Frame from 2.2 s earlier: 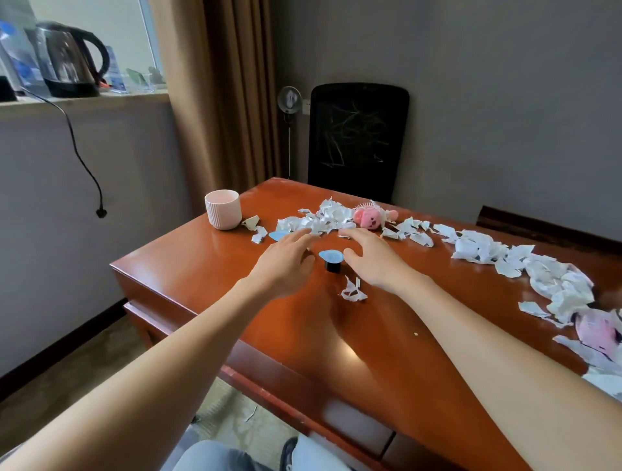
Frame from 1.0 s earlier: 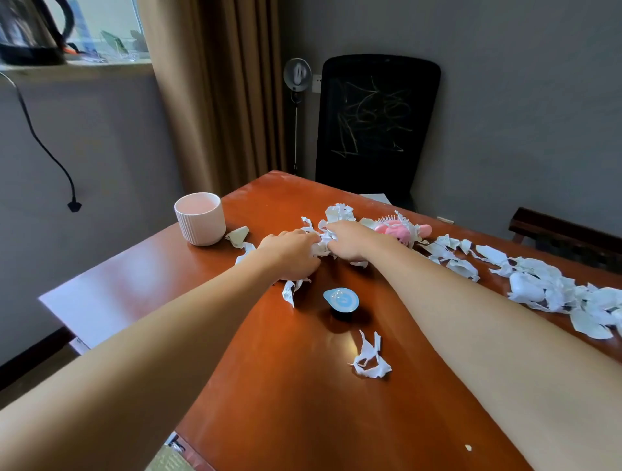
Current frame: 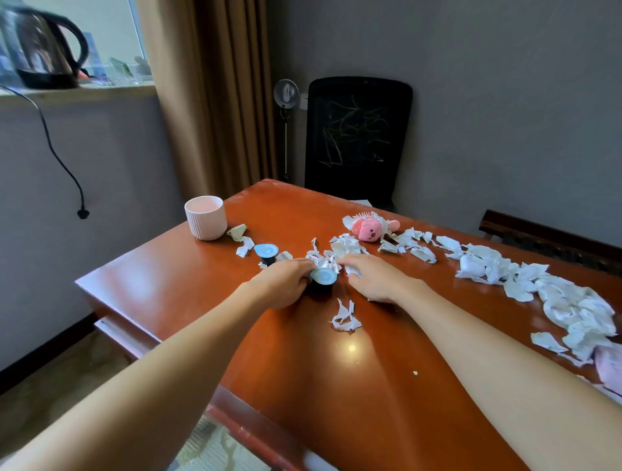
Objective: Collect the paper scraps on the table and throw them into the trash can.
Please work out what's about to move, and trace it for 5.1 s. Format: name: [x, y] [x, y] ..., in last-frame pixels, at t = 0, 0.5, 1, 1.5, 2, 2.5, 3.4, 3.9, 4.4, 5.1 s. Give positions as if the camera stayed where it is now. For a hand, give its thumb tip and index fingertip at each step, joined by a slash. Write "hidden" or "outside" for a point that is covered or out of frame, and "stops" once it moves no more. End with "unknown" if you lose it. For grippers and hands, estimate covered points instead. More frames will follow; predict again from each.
bunch of white paper scraps: [309, 260] [295, 278] [292, 280] [291, 287] [291, 286] [292, 275] [306, 256] [303, 259] [299, 255] [298, 255]
bunch of white paper scraps: [345, 250] [353, 270] [348, 275] [354, 300] [351, 305] [356, 289] [357, 272] stops
left hand: [300, 279]/[309, 277] [297, 297]/[304, 288] [295, 297]/[303, 277] [294, 301]/[294, 292] [300, 297]/[302, 275] [301, 286]/[303, 264] [308, 268]/[334, 258] [307, 263]/[311, 255] [291, 265]/[326, 250] [295, 268]/[307, 270]
right hand: [351, 275]/[337, 259] [358, 293]/[342, 276] [347, 278]/[340, 256] [352, 296]/[347, 284] [335, 315]/[344, 283] [350, 291]/[350, 284] [352, 271]/[356, 272] stops

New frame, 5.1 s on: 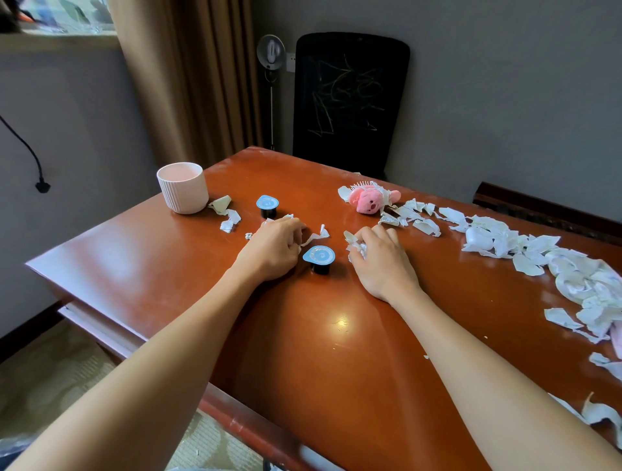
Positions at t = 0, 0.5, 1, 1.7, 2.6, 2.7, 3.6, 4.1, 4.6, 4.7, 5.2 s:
bunch of white paper scraps: [292, 229] [292, 230] [299, 234] [292, 238] [260, 225] [246, 221] [249, 218] [246, 220] [270, 229] stops
bunch of white paper scraps: [358, 246] [355, 242] [354, 246] [362, 247] [340, 233] [337, 230] [334, 225] stops
left hand: [288, 245]/[302, 246] [292, 237]/[303, 226] [310, 237]/[313, 217] [309, 237]/[297, 240] [251, 224]/[271, 217] [240, 222]/[258, 212] [248, 220]/[241, 212] [240, 226]/[247, 216] [265, 233]/[286, 207] [269, 231]/[287, 208] [273, 230]/[273, 228]
right hand: [352, 245]/[357, 244] [350, 244]/[359, 232] [342, 247]/[344, 228] [351, 241]/[359, 243] [329, 229]/[336, 233] [327, 227]/[335, 231] [325, 222]/[333, 227] stops

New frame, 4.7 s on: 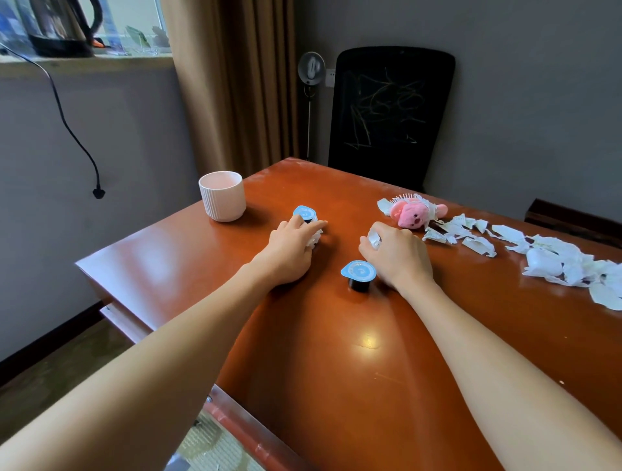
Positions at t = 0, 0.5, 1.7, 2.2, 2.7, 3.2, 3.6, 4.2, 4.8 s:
bunch of white paper scraps: [314, 237] [311, 240] [284, 243] [162, 263] outside outside outside outside outside
bunch of white paper scraps: [374, 239] [375, 238] [395, 218] [257, 236] [118, 298] [60, 385] [48, 419] [88, 424] [76, 444]
left hand: [305, 243]/[324, 219] [309, 242]/[310, 239] [260, 263]/[263, 262] [75, 303]/[84, 303] outside outside outside outside outside
right hand: [365, 236]/[373, 241] [365, 235]/[372, 239] [390, 236]/[397, 236] [172, 284]/[195, 295] outside outside outside outside outside

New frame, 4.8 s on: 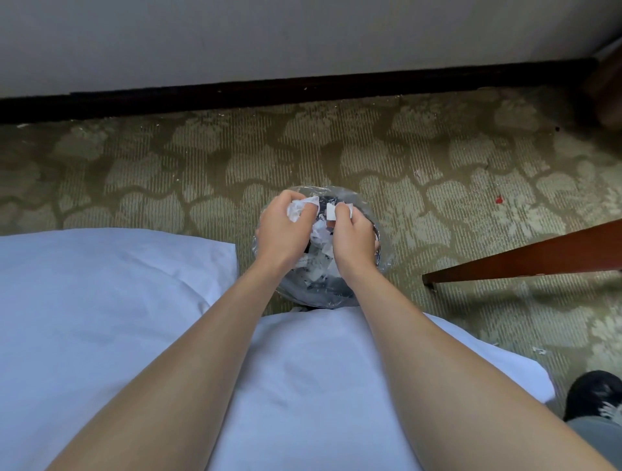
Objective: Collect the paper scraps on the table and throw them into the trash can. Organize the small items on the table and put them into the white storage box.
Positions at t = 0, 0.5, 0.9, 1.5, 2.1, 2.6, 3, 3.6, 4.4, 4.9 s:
bunch of white paper scraps: [301, 208] [318, 264] [318, 264] [318, 264] hidden hidden hidden hidden hidden hidden
bunch of white paper scraps: [337, 213] [329, 261] [329, 261] [329, 261] hidden hidden hidden hidden hidden hidden
left hand: [313, 203]/[313, 207] [306, 213]/[314, 207] [302, 215]/[316, 210] [343, 258]/[356, 249] unknown
right hand: [342, 210]/[335, 230] [352, 207]/[326, 229] [343, 216]/[323, 223] [442, 278]/[417, 260] unknown

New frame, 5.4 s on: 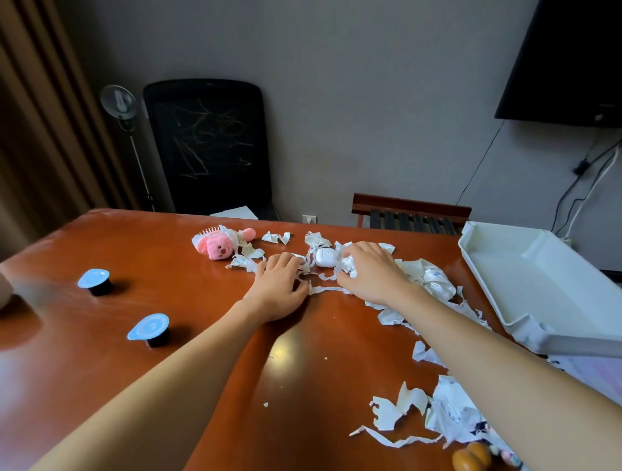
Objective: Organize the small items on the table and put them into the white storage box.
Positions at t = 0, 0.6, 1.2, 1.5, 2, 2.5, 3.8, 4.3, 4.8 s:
bunch of torn white paper: [287, 265] [293, 272] [292, 264] [293, 265] [290, 269] [298, 274] [275, 292] [273, 290] [281, 291]
bunch of torn white paper: [352, 265] [345, 280] [360, 286] [360, 286] [350, 286] [345, 283] [335, 296] stops
left hand: [306, 279]/[304, 262] [307, 281]/[306, 265] [310, 247]/[318, 233] [298, 250]/[313, 240] [302, 268]/[308, 264] [320, 277]/[317, 245] [305, 297]/[293, 265] [298, 301]/[292, 285] [307, 304]/[302, 276]
right hand: [339, 269]/[341, 252] [331, 285]/[335, 265] [358, 246]/[369, 233] [361, 252]/[364, 241] [345, 275]/[348, 268] [329, 290]/[339, 260] [313, 312]/[326, 277] [324, 303]/[329, 287] [323, 302]/[334, 273]

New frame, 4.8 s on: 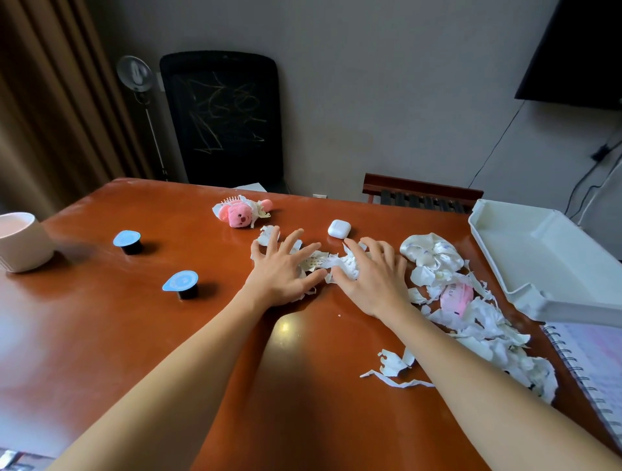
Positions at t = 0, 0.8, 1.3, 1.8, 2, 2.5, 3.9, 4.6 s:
bunch of torn white paper: [296, 258] [297, 258] [297, 260] [301, 264] [303, 267] [303, 265] [285, 268] [167, 281]
bunch of torn white paper: [350, 263] [346, 266] [348, 265] [350, 266] [351, 265] [361, 274] [351, 261] [247, 253]
left hand: [323, 268]/[317, 244] [317, 265]/[320, 251] [303, 259]/[305, 254] [305, 261]/[312, 253] [316, 262]/[311, 247] [335, 277]/[324, 256] [284, 268]/[289, 268] [167, 275]/[175, 274]
right hand: [338, 266]/[347, 242] [344, 264]/[346, 255] [349, 264]/[353, 258] [350, 261]/[355, 260] [352, 259]/[356, 259] [347, 281]/[355, 259] [351, 266]/[357, 261] [240, 263]/[246, 251]

